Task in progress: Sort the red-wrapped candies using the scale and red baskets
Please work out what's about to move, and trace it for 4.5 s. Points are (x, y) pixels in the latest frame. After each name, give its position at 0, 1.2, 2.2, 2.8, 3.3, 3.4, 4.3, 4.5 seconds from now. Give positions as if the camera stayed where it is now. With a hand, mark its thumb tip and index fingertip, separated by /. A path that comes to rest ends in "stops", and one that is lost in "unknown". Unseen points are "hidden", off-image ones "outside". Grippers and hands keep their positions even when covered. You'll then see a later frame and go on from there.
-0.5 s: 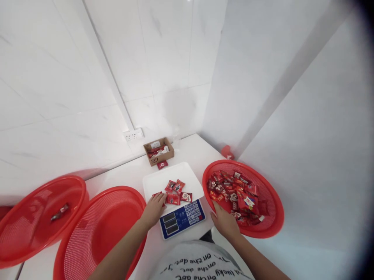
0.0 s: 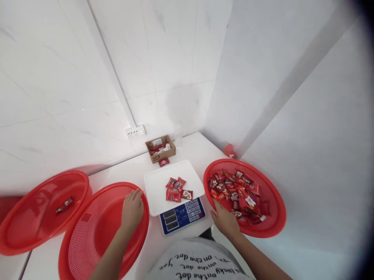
red and white candy packet: (187, 194) (187, 194) (187, 194) (187, 194) (189, 195) (190, 196) (121, 213) (121, 213)
left hand: (141, 199)/(144, 192) (165, 197)/(165, 187) (174, 196)/(176, 188) (145, 203)/(148, 196) (186, 206)/(188, 191) (188, 204)/(192, 192) (150, 201)/(146, 194) (158, 194)/(154, 187)
right hand: (214, 210)/(214, 198) (215, 211)/(214, 199) (215, 211)/(214, 199) (215, 211)/(214, 199) (216, 211)/(214, 200) (216, 211)/(214, 200) (226, 213)/(222, 201) (219, 193)/(220, 180)

